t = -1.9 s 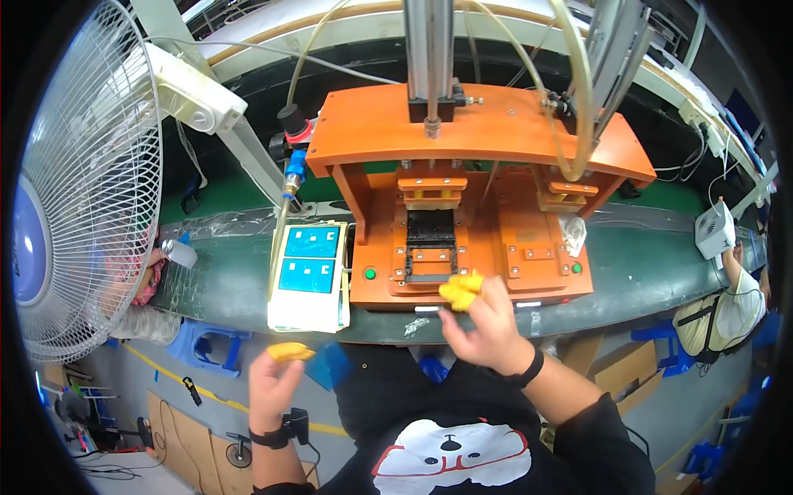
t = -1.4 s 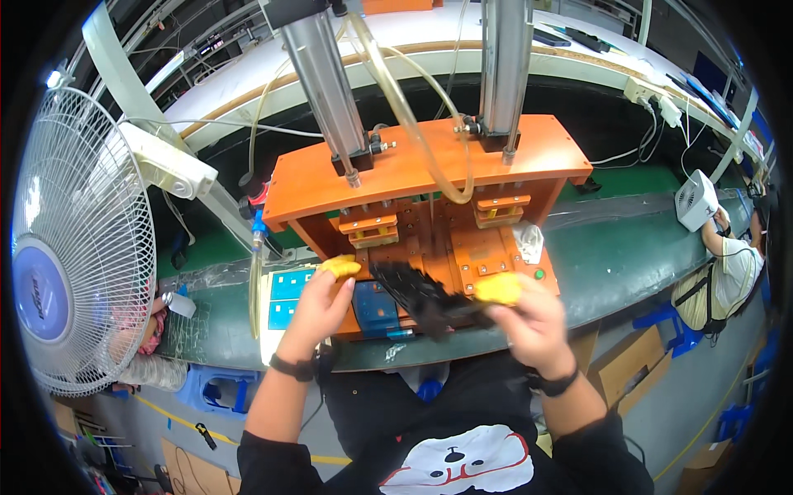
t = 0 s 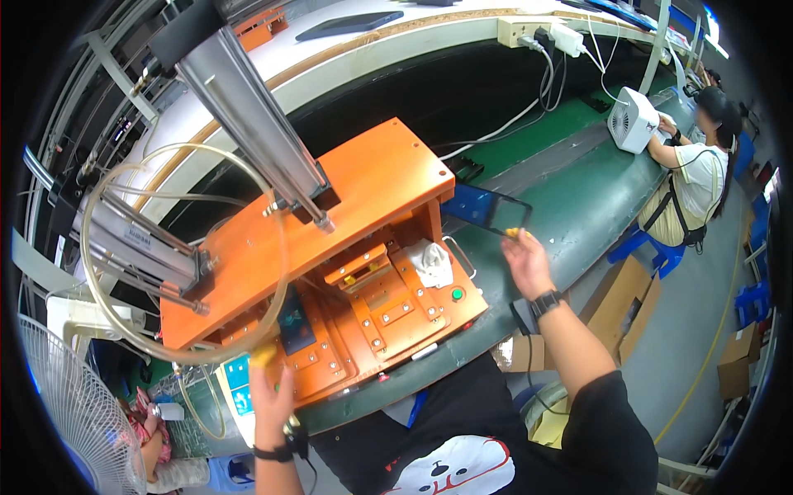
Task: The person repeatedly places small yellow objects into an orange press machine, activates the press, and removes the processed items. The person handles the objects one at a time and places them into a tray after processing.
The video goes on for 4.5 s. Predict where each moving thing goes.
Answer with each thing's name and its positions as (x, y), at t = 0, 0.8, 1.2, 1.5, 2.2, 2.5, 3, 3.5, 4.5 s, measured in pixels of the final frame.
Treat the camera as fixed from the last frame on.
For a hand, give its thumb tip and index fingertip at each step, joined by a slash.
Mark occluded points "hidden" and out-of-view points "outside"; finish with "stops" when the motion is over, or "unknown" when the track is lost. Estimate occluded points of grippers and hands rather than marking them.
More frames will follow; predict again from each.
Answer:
black plastic frame: hidden hidden (536, 222) (444, 382) (310, 338) (314, 336) (319, 342) stops
blue adhesive film: (243, 400) (243, 400) (243, 400) (243, 400) (243, 400) (243, 400) (243, 400) (255, 396) (201, 419)
left hand: (286, 372)/(272, 352) (294, 385)/(281, 360) (301, 379)/(286, 362) (301, 376)/(287, 358) (300, 375)/(283, 356) (298, 378)/(280, 357) (303, 397)/(286, 382) (289, 402)/(268, 389) (198, 421)/(194, 414)
right hand: (523, 228)/(516, 230) (467, 189)/(463, 183) (544, 229)/(533, 225) (499, 428)/(498, 409) (319, 380)/(305, 367) (325, 388)/(308, 352) (353, 444)/(341, 434) (328, 446)/(318, 434) (320, 444)/(307, 436)

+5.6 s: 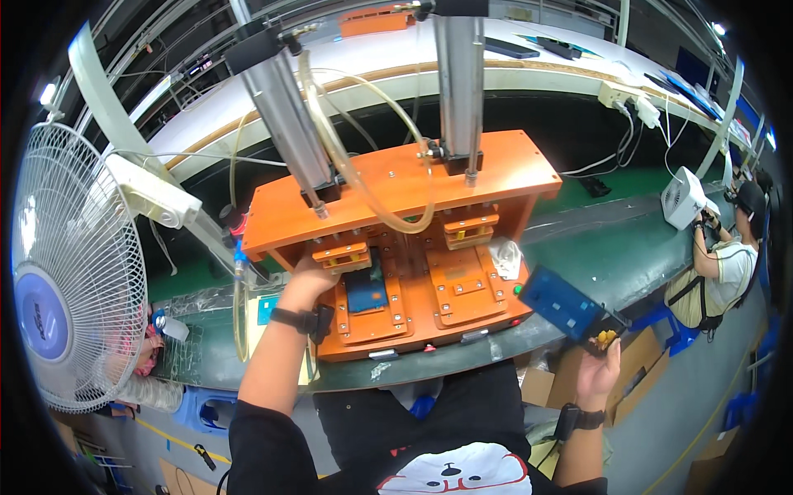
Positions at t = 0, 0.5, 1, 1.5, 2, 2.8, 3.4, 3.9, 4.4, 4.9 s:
black plastic frame: (570, 308) (553, 240) hidden hidden hidden hidden hidden hidden hidden hidden
black plastic frame: hidden hidden hidden hidden hidden hidden hidden hidden (577, 301) (355, 312)
blue adhesive film: (554, 297) (544, 234) hidden hidden hidden hidden hidden hidden hidden hidden
blue adhesive film: (365, 287) (364, 270) (355, 275) (365, 284) stops
left hand: (341, 256)/(340, 248) (347, 248)/(341, 237) (342, 258)/(333, 245) (347, 327)/(343, 299) (341, 329)/(329, 302) (330, 329)/(324, 308) (325, 322)/(323, 323) (331, 318)/(323, 319) (343, 319)/(337, 316) (338, 314)/(335, 306)
right hand: (617, 340)/(611, 330) (583, 261)/(575, 260) (536, 242)/(533, 246) (537, 241)/(534, 246) (564, 245)/(557, 243) (563, 246)/(560, 246) (539, 230)/(537, 227) (530, 206)/(529, 199) (633, 305)/(620, 295) (395, 363)/(390, 358)

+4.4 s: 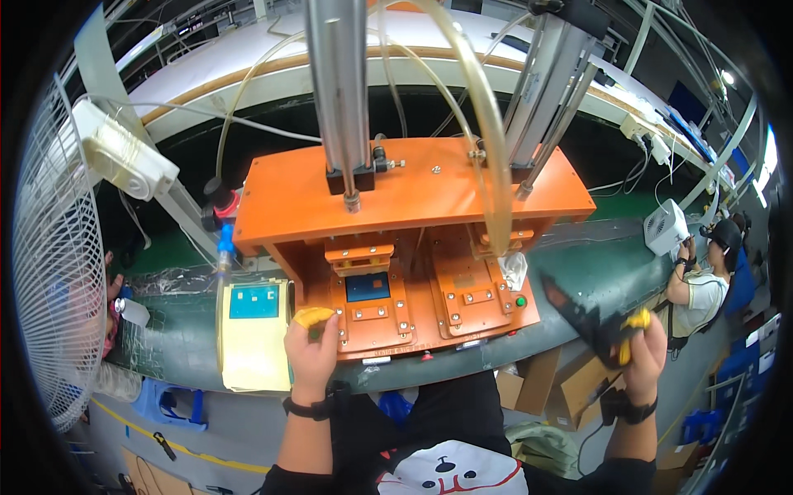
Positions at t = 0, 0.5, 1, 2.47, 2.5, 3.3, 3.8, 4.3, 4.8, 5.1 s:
black plastic frame: (587, 322) (380, 321) (363, 286) (371, 300) stops
blue adhesive film: (254, 302) (254, 302) (254, 302) (254, 300) (254, 299) (274, 361) (309, 395) (379, 391) (430, 404) (425, 399)
pale yellow backing sheet: (254, 337) (254, 337) (254, 337) (254, 335) (254, 334) (284, 384) (327, 407) (433, 385) (534, 459) (516, 451)
left hand: (334, 319)/(328, 316) (330, 314)/(328, 305) (329, 316)/(329, 307) (290, 370)/(272, 351) (289, 370)/(272, 351) (309, 423)/(304, 413) (353, 430)/(338, 409) (335, 401)/(334, 391) (384, 410)/(383, 392) (389, 402)/(387, 384)
right hand: (638, 331)/(624, 320) (410, 380)/(409, 375) (369, 338)/(371, 311) (404, 419)/(407, 412) (402, 420)/(405, 412) (332, 403)/(325, 392) (351, 414)/(349, 410) (463, 394)/(462, 389) (532, 476)/(525, 483) (528, 406)/(527, 407)

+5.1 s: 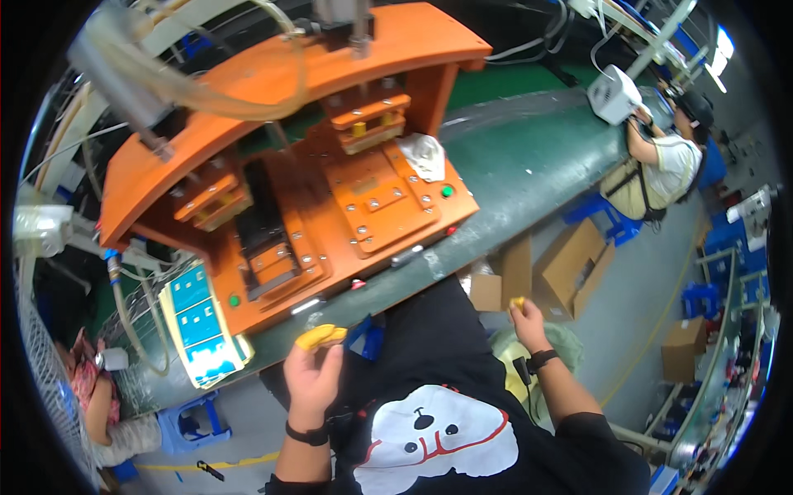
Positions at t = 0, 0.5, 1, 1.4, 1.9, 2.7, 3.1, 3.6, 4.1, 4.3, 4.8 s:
black plastic frame: (265, 238) (263, 239) (464, 217) (520, 170) hidden hidden hidden hidden hidden hidden hidden
blue adhesive film: hidden hidden (421, 207) (506, 163) hidden hidden hidden hidden hidden hidden hidden
blue adhesive film: (362, 337) (315, 301) (269, 262) (264, 217) (264, 214) (262, 222) stops
left hand: (339, 348)/(330, 329) (327, 361)/(317, 342) (239, 229)/(237, 212) (241, 192)/(233, 179) (244, 202)/(235, 187) (264, 261)/(253, 238) (263, 275)/(246, 248) (262, 302)/(242, 265) (255, 293)/(243, 278) stops
right hand: (510, 307)/(510, 308) (290, 283)/(289, 273) (551, 217)/(532, 208) (572, 200)/(561, 194) (432, 125)/(434, 128) (486, 209)/(494, 198) (488, 202)/(495, 194) stops

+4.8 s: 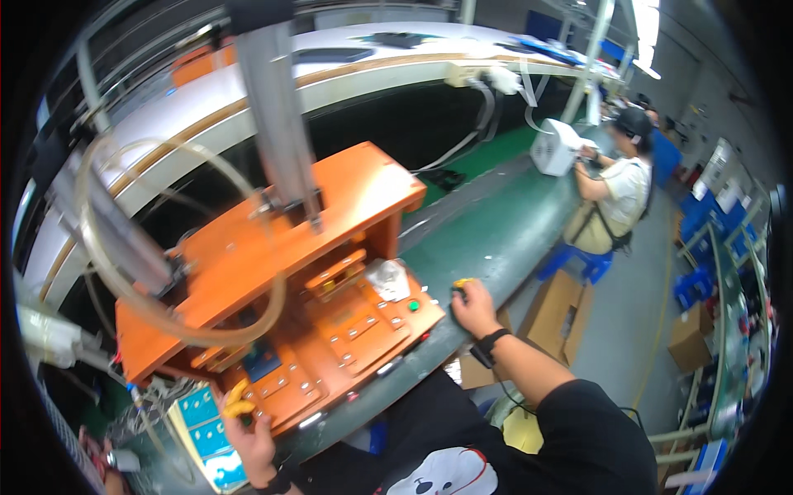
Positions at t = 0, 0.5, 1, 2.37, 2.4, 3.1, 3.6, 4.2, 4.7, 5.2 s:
black plastic frame: hidden hidden hidden hidden hidden hidden (465, 235) (253, 411) (245, 379) (249, 406)
left hand: (264, 415)/(248, 404) (281, 413)/(251, 389) (269, 410)/(247, 390) (266, 408)/(251, 390) (266, 408)/(251, 390) (269, 408)/(251, 391) (274, 405)/(253, 387) (257, 406)/(245, 380) (258, 406)/(244, 380) (254, 436)/(236, 416)
right hand: (456, 295)/(459, 289) (459, 295)/(465, 288) (455, 296)/(462, 287) (467, 285)/(462, 285) (468, 285)/(462, 283) (392, 225)/(391, 216) (492, 221)/(486, 215) (340, 441)/(335, 443) (295, 410)/(280, 382) (332, 451)/(304, 434)

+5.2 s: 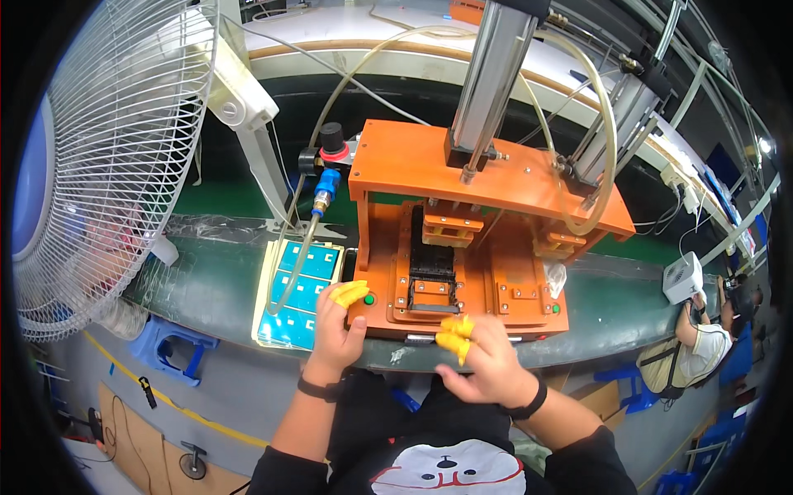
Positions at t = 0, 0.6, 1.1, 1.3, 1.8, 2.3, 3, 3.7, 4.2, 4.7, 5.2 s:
black plastic frame: (432, 272) (432, 272) (432, 272) (432, 272) (444, 276) (543, 322) (585, 284) hidden hidden hidden hidden
blue adhesive film: (287, 327) (291, 329) (294, 327) (234, 293) (274, 385) (408, 306) (400, 253) (428, 256) stops
left hand: (370, 316)/(364, 290) (312, 343)/(301, 324) (294, 330)/(282, 314) (210, 285)/(202, 277) (255, 391)/(253, 370) (396, 270)/(392, 252) (385, 233)/(388, 211) (406, 301)/(402, 277) (527, 494)/(529, 455) outside/(505, 467) (350, 299)/(347, 282)
right hand: (440, 369)/(441, 340) (351, 387)/(346, 354) (335, 376)/(331, 344) (331, 379)/(323, 344) (432, 325)/(437, 309) (582, 326)/(576, 315) (597, 318)/(590, 313) (564, 321)/(564, 315) (561, 331)/(563, 326) stops

